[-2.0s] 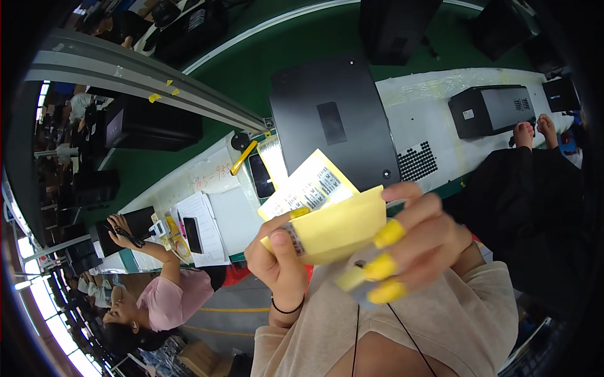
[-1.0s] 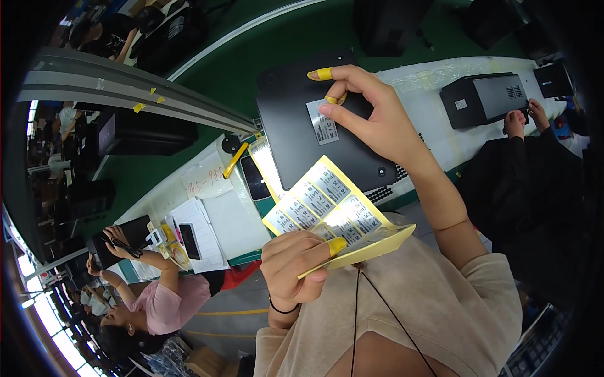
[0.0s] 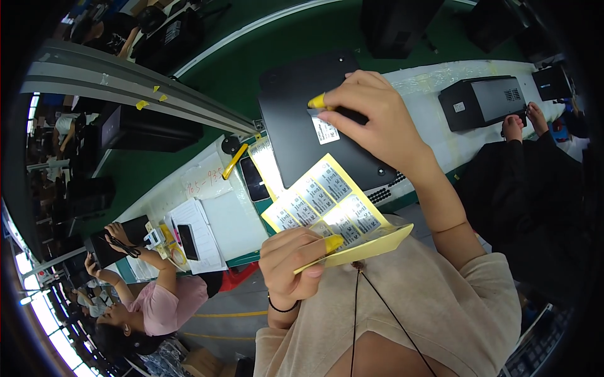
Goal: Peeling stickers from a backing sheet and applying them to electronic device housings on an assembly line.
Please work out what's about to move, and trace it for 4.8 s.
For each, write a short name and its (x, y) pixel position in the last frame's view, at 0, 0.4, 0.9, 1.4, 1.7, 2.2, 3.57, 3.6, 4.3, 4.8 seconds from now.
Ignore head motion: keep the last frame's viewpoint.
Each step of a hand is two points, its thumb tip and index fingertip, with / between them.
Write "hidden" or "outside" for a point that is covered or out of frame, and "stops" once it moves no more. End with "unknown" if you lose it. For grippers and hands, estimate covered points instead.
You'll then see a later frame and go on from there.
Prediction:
yellow sticker backing sheet: (333, 214) (209, 246) (254, 242) stops
left hand: (325, 264)/(325, 244) (177, 255)/(184, 229) (251, 234)/(243, 238) (342, 216)/(345, 204) (344, 211)/(347, 205) (342, 209)/(347, 201) (287, 212)/(273, 201) (288, 213)/(274, 202) (290, 214)/(277, 203) (300, 193)/(307, 177)
right hand: (329, 119)/(322, 99) (354, 47)/(343, 34) (385, 184)/(384, 181) (386, 196)/(384, 192) (386, 194)/(384, 190) (392, 117)/(396, 113) (382, 126)/(386, 116) (383, 141)/(387, 132) (380, 188)/(387, 172) (377, 188)/(386, 171)

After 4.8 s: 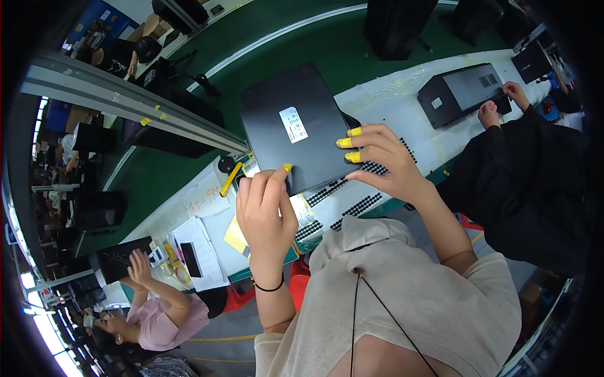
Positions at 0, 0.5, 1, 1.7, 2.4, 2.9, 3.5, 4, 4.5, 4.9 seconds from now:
black device housing: (298, 129) (297, 130) (297, 131) (299, 131) (299, 130) (299, 129) (299, 127) (290, 95) (289, 40) (293, 41)
left hand: (280, 189)/(284, 173) (259, 193)/(258, 184) (224, 127)/(208, 114) (243, 98)/(224, 78) (244, 95)/(227, 80) (244, 94)/(234, 80) (244, 100)/(234, 84) (261, 191)/(257, 185) (256, 240)/(250, 238) (248, 245)/(234, 252)
right hand: (352, 180)/(356, 162) (350, 181)/(354, 162) (350, 182)/(353, 163) (350, 183)/(354, 165) (369, 121)/(356, 102) (356, 117)/(347, 103) (337, 111)/(335, 91) (292, 50)/(299, 40) (298, 18)/(315, 3) (304, 3)/outside

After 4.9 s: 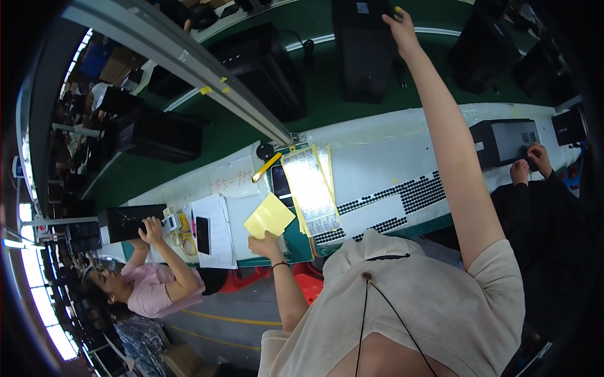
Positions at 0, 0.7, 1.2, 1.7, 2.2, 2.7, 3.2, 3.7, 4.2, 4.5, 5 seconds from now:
black device housing: (364, 49) (406, 39) stops
black device housing: (257, 71) (257, 71) (257, 71) (257, 71) (257, 71) (257, 71) (257, 71) (257, 71) (313, 32) (324, 23) (354, 72)
yellow sticker backing sheet: (269, 218) (287, 191) (345, 231) (350, 240) (358, 231) (345, 211) (315, 195) (316, 169) stops
silver label sticker: hidden hidden (323, 212) (328, 211) (339, 205) (327, 211) (346, 191) (349, 173) (405, 127) (414, 105) hidden
left hand: (265, 233)/(249, 237) (293, 196)/(289, 196) (337, 212)/(331, 209) (339, 210)/(336, 206) (341, 205)/(340, 207) (301, 188)/(315, 190) (283, 199)/(272, 197) (277, 76)/(255, 75) (266, 51)/(246, 55) (281, 59)/(258, 57) (316, 95)/(287, 71)
right hand: (383, 15)/(398, 9) (343, 172)/(341, 158) (344, 193)/(347, 189) (338, 208)/(342, 204) (346, 199)/(349, 194) (342, 217)/(346, 213) (355, 192)/(355, 181) (358, 175)/(358, 161) (411, 138)/(417, 126) (420, 111)/(430, 110) (408, 80)/(392, 91)

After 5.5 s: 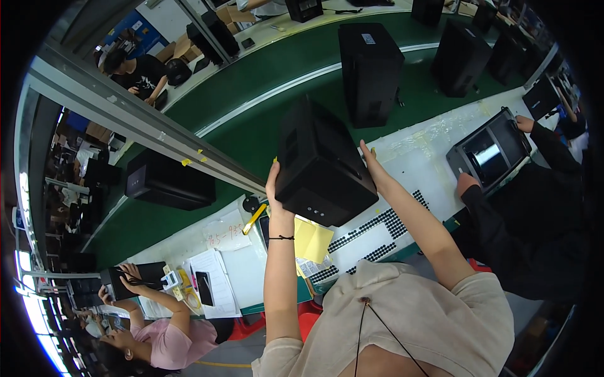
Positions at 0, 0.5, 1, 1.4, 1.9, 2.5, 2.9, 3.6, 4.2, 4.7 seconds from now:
black device housing: (323, 162) (329, 175) (336, 151) (339, 184) (336, 190) (338, 190) (339, 189) (339, 190) (338, 191) (339, 183)
silver label sticker: hidden hidden hidden (317, 124) (338, 180) (336, 182) (337, 182) (337, 183) (338, 188) (335, 179)
left hand: (273, 164)/(284, 157) (315, 204)/(297, 183) (349, 208)/(288, 167) (350, 245)/(310, 217) (346, 227)/(327, 208) (339, 216)/(327, 203) (341, 216)/(327, 203) (343, 218)/(325, 203) (345, 222)/(325, 204) (334, 240)/(310, 222)
right hand: (361, 140)/(374, 151) (373, 163)/(359, 173) (358, 121)/(339, 123) (341, 124)/(331, 112) (331, 173)/(312, 136) (330, 175)/(316, 144) (331, 175)/(316, 142) (330, 175)/(318, 147) (333, 184)/(321, 167) (341, 127)/(334, 110)

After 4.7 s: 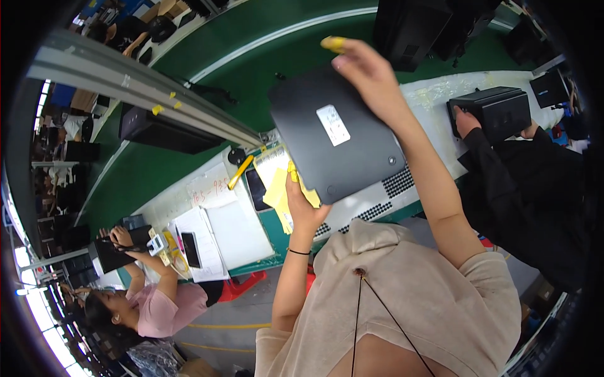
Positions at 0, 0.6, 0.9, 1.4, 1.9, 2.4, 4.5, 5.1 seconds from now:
left hand: (327, 196)/(301, 175) (326, 233)/(326, 221) (348, 227)/(350, 214) (354, 218)/(356, 206) (354, 217)/(357, 200) (345, 219)/(338, 208) (324, 186)/(284, 166) (331, 183)/(291, 165)
right hand: (341, 65)/(333, 47) (372, 192)/(371, 189) (361, 220)/(359, 217) (363, 217)/(362, 213) (377, 181)/(381, 178) (398, 158)/(404, 154) (392, 111)/(397, 105) (349, 77)/(352, 69)

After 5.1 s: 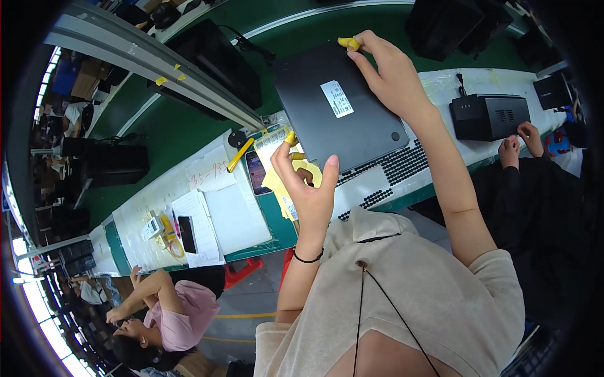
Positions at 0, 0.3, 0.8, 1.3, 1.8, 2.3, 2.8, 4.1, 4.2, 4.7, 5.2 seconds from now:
black device housing: (338, 107) (338, 107) (339, 107) (337, 108) (332, 106) (334, 107) (331, 108) (336, 114) (336, 113) (336, 115) (364, 40)
left hand: (334, 160)/(293, 141) (333, 161)/(292, 141) (333, 162)/(292, 142) (332, 162)/(291, 142) (330, 161)/(289, 143) (310, 179)/(289, 166) (247, 84)/(211, 70) (274, 82)/(279, 54) (277, 86)/(274, 57) (277, 170)/(268, 163) (292, 191)/(285, 184)
right hand: (355, 56)/(358, 48) (354, 50)/(357, 41) (351, 45)/(355, 39) (355, 55)/(355, 47) (351, 62)/(349, 47) (336, 46)/(328, 36) (336, 45)/(330, 37) (337, 47)/(329, 40) (336, 46)/(330, 37) (353, 68)/(350, 56) outside

